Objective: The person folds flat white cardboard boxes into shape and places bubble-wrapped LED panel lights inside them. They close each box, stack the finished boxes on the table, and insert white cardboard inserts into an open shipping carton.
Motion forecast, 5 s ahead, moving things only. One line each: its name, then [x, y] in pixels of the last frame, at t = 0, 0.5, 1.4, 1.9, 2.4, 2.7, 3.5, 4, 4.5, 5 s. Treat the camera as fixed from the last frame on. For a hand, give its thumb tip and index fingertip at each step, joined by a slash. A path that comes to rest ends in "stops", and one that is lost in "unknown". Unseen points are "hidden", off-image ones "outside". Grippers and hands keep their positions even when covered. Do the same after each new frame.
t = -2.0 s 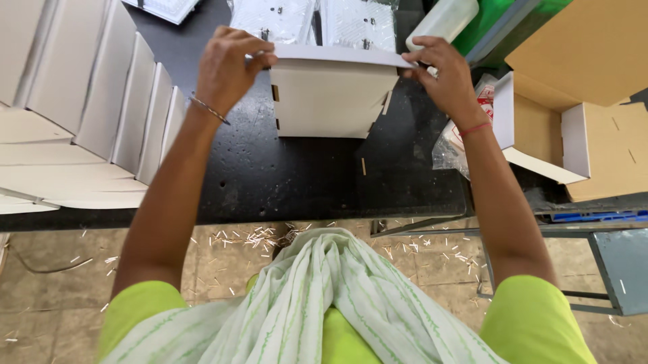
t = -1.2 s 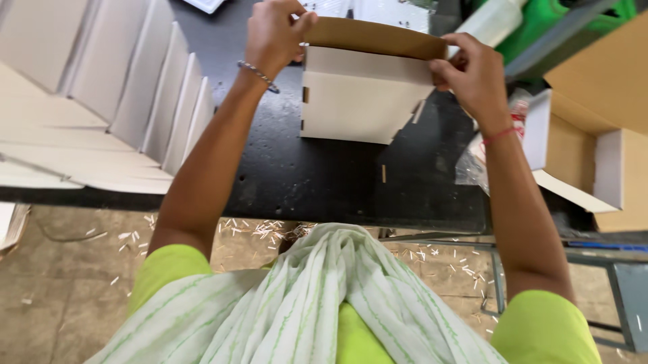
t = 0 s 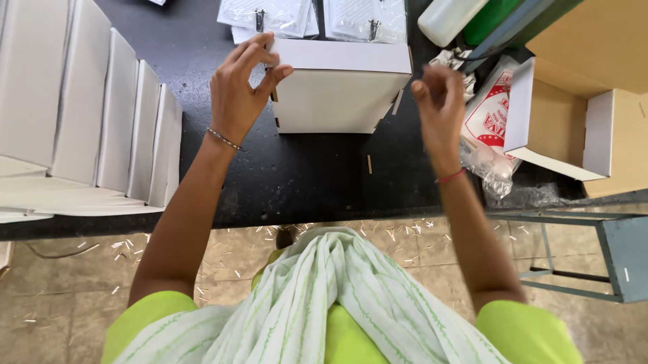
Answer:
white cardboard box: [336, 86] [342, 103] outside outside hidden hidden hidden hidden hidden hidden
white cardboard box: [565, 111] [565, 111] [565, 111] [565, 111] [565, 111] [565, 111] [554, 147] [455, 149] [389, 111] [382, 110]
plastic-wrapped LED panel light: [364, 20] [364, 20] [364, 20] [364, 20] [364, 20] [364, 20] [374, 13] [360, 21] [323, 123] [373, 121]
left hand: [294, 70]/[273, 58] [302, 124]/[277, 98] [246, 208]/[210, 183] [225, 222]/[212, 203] [354, 189]/[346, 153] [468, 281]/[484, 269] [381, 40]/outside [351, 65]/[352, 40] [311, 175]/[308, 157] [367, 144]/[380, 132]
right hand: [408, 84]/[419, 76] [406, 162]/[387, 164] outside [57, 76]/outside [397, 213]/[390, 204] [544, 219]/[545, 212] [525, 227]/[521, 221] [458, 237]/[447, 227] [391, 193]/[380, 183] [417, 223]/[413, 214]

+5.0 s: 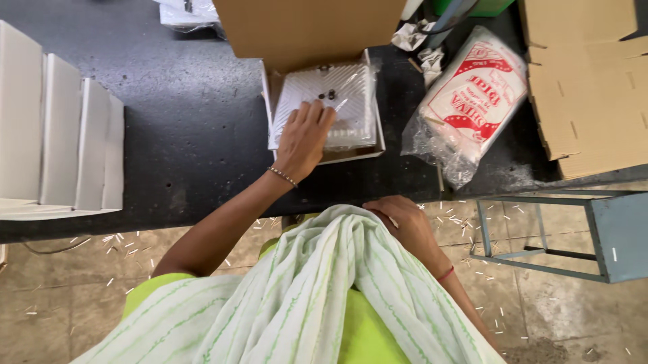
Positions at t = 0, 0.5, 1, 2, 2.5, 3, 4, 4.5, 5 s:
white cardboard box: [322, 96] [322, 96] [313, 96] [313, 109] [311, 41] [313, 31] [314, 37] [317, 38] [294, 41]
left hand: [319, 132]/[329, 118] [313, 152]/[326, 131] unknown
right hand: [370, 214]/[366, 205] [379, 193]/[370, 186] outside [369, 168]/[366, 122] [392, 21]/outside outside [373, 45]/[394, 44] [394, 157]/[394, 149] [372, 93]/[346, 111]

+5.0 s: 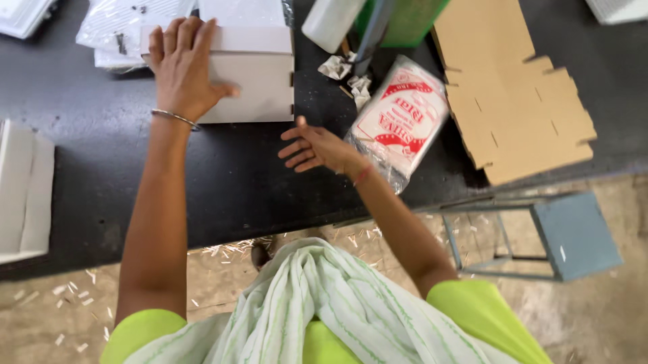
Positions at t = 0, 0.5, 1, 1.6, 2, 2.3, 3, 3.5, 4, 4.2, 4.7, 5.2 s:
white cardboard box: [231, 76] [250, 117] outside outside hidden hidden hidden hidden hidden hidden hidden hidden
foldable brown and white cardboard box: [511, 96] [511, 96] [511, 96] [511, 96] [511, 96] [511, 96] [511, 96] [485, 97] [503, 92] [507, 89] [510, 90] [524, 56]
stack of flat cardboard box blanks: [511, 99] [511, 99] [511, 99] [511, 99] [511, 99] [511, 99] [511, 99] [494, 100] [529, 93] [542, 89] [593, 81] [593, 81]
left hand: [244, 95]/[208, 13] [227, 193]/[210, 162] [54, 248]/outside [59, 284]/[15, 276] [118, 245]/[99, 229] [209, 194]/[207, 179] [418, 169]/[434, 154] [432, 148]/[416, 133] [440, 133]/[424, 122] [446, 134]/[429, 124] [468, 144]/[460, 134] [521, 139]/[508, 115]
right hand: [304, 119]/[286, 137] [288, 119]/[268, 117] outside outside outside [260, 240]/[254, 223] [553, 153]/[549, 150] [564, 111]/[580, 102] [566, 133]/[574, 125] [568, 134]/[575, 125] [570, 133]/[564, 130] [538, 122]/[545, 100]

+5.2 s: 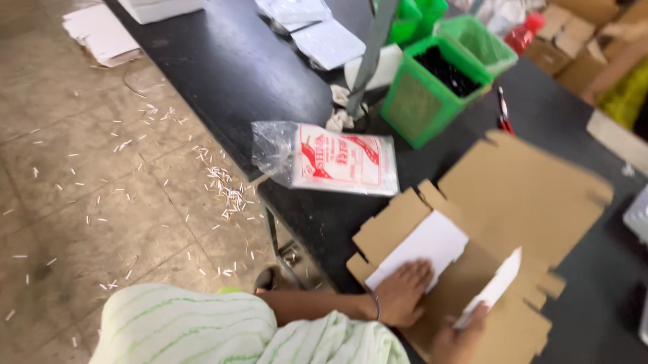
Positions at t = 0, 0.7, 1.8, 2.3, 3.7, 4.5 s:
foldable brown and white cardboard box: [486, 243] [458, 259] [460, 251] [461, 254] [481, 261] [475, 257]
left hand: [418, 307]/[428, 272] [441, 214]/[430, 205] [457, 258]/[455, 239] [453, 199]/[454, 193] [400, 197]/[408, 205] [442, 189]/[444, 214]
right hand: [450, 315]/[476, 306] [508, 293]/[501, 288] [473, 270]/[490, 268] [547, 284]/[509, 277] [430, 317]/[428, 310] [423, 318]/[422, 313]

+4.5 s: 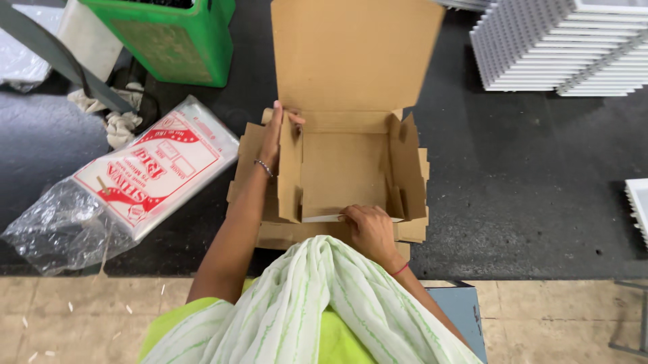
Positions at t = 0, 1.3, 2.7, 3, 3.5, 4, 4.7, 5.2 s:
foldable brown and white cardboard box: [346, 136] [360, 146] [354, 161] [354, 164] [352, 168] [354, 166] [363, 152] [364, 156]
left hand: [277, 100]/[301, 119] [304, 163]/[296, 143] [317, 176]/[294, 164] [315, 164]/[295, 155] [317, 163]/[295, 152] [309, 193]/[295, 175] [312, 216]/[331, 194] [331, 215]/[332, 201]
right hand: [348, 220]/[344, 218] [331, 239]/[318, 181] [352, 226]/[343, 217] [349, 223]/[346, 214] [335, 199]/[339, 198] [319, 229]/[328, 204] [335, 190]/[334, 198] [334, 225]/[340, 217]

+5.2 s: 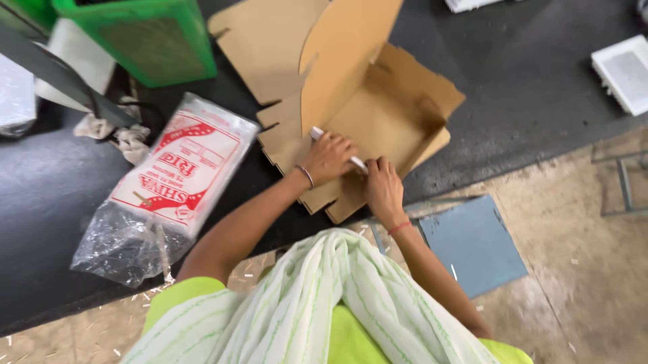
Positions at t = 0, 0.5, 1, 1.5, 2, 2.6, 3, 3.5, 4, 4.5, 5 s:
foldable brown and white cardboard box: [370, 101] [364, 110] [357, 99] [358, 88] [369, 102] [366, 91] [366, 87] [363, 87] [362, 95] [369, 70] [365, 80]
left hand: [354, 166]/[351, 154] [354, 166]/[342, 155] [301, 109]/[309, 89] [304, 136]/[309, 134] [366, 186]/[343, 157] [350, 174]/[345, 174] [343, 160]/[335, 157] [348, 152]/[346, 138] [361, 158]/[347, 159] [403, 171]/[403, 145] [143, 146]/[127, 139]
right hand: [361, 174]/[364, 164] [360, 171]/[368, 171] [393, 159]/[382, 140] [408, 151]/[404, 123] [397, 160]/[394, 147] [399, 151]/[381, 142] [396, 131]/[389, 129] [385, 137]/[371, 123] [364, 161]/[370, 142] [407, 108]/[400, 95] [348, 163]/[346, 147]

